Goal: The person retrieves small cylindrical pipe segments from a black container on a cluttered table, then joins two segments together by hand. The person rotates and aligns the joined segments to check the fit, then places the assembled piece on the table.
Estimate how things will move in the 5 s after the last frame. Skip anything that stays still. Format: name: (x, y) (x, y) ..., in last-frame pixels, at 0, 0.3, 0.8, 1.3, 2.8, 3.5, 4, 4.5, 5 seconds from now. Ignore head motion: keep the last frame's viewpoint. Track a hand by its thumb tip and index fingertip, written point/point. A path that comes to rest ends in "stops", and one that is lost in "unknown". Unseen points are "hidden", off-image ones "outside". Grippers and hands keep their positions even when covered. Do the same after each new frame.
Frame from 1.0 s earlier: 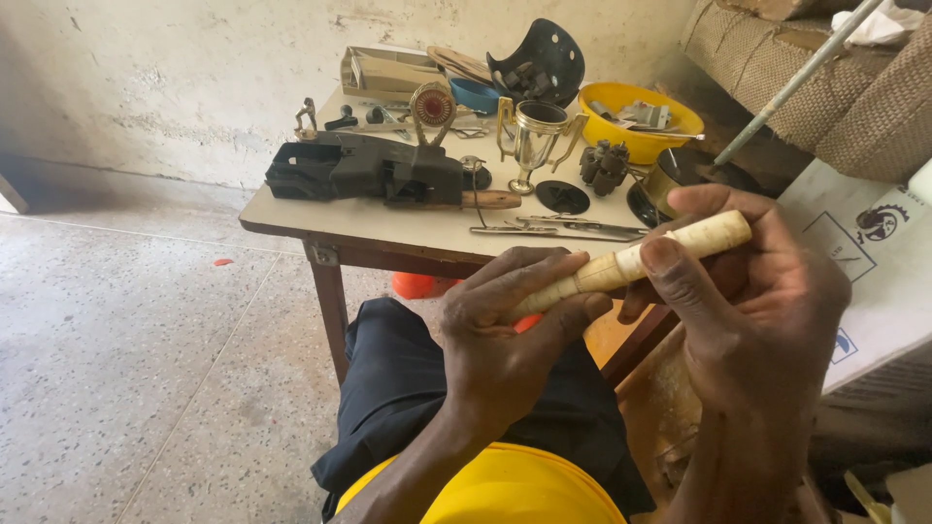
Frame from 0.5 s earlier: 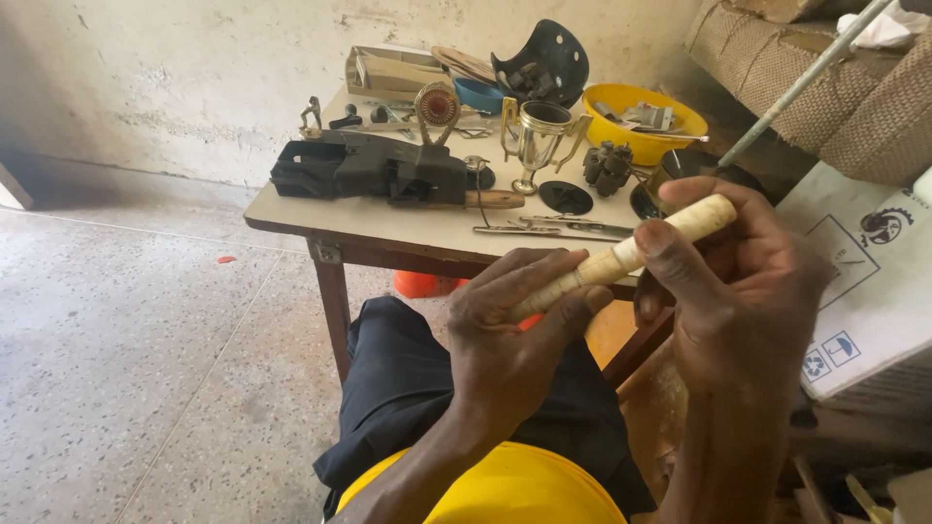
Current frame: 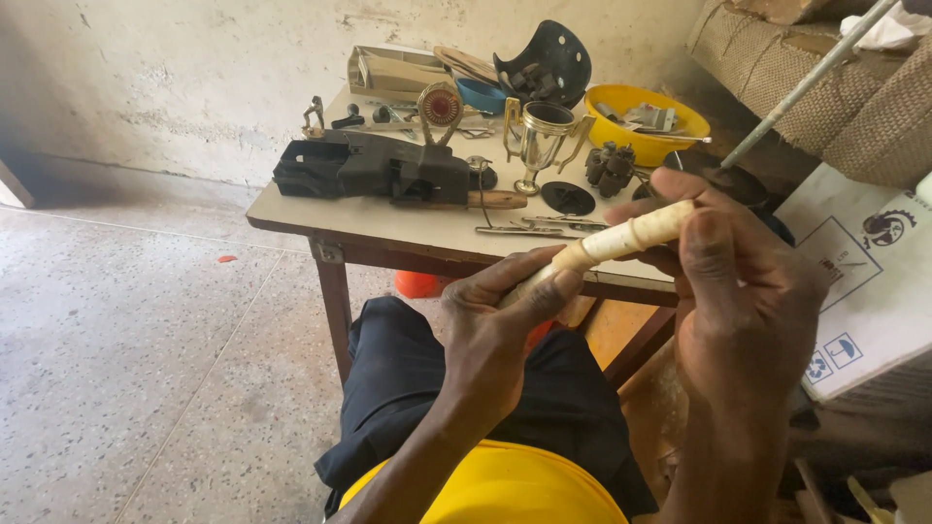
cream pipe segment with white band: (626, 239) (618, 250) (625, 244) (625, 246) (636, 244) (629, 240) (618, 226) (663, 235) (655, 252)
plain cream pipe segment: (530, 287) (543, 291) (549, 291) (550, 293) (565, 299) (563, 298) (554, 317) (603, 310) (602, 310)
left hand: (573, 278)/(572, 248) (577, 287)/(579, 261) (581, 289)/(589, 262) (581, 291)/(587, 266) (586, 291)/(604, 278) (583, 288)/(603, 288) (572, 277)/(601, 293) (627, 288)/(637, 310) (635, 307)/(626, 285)
right hand: (702, 213)/(657, 186) (671, 208)/(657, 203) (673, 217)/(660, 180) (647, 211)/(669, 179) (669, 209)/(681, 187) (660, 215)/(679, 164) (587, 269)/(624, 178) (630, 264)/(660, 205) (626, 275)/(651, 228)

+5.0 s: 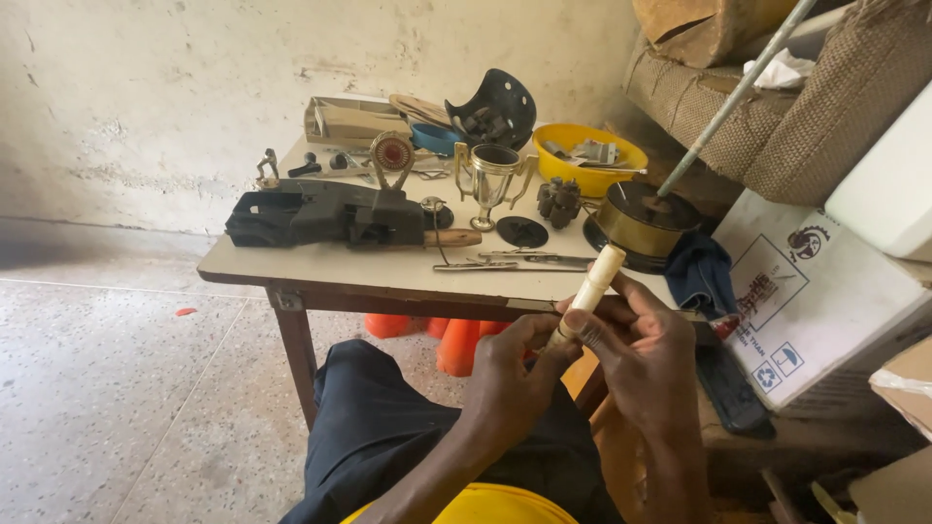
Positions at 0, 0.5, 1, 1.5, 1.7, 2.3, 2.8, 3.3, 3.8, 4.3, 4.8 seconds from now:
cream pipe segment with white band: (590, 291) (590, 300) (658, 249) (642, 252) (634, 255) (624, 257) (638, 256) stops
plain cream pipe segment: (549, 349) (549, 350) (583, 323) (572, 349) (580, 338) (604, 275) (586, 318) (581, 345) (580, 340) (570, 306) (596, 276)
left hand: (577, 345)/(570, 323) (578, 331)/(565, 328) (596, 318)/(587, 315) (588, 348)/(576, 340) (595, 336)/(585, 331) (623, 277)/(609, 268) (609, 317)/(588, 306) (601, 340)/(584, 330) (594, 332)/(579, 323) (583, 294)/(569, 285) (608, 259)/(591, 254)
right hand: (564, 316)/(586, 269) (565, 324)/(587, 282) (623, 270)/(644, 247) (620, 263)/(636, 255) (613, 266)/(636, 255) (604, 269)/(622, 261) (618, 270)/(636, 266) (618, 274)/(647, 256) (620, 275)/(649, 255) (623, 278)/(665, 260) (658, 282)/(683, 276)

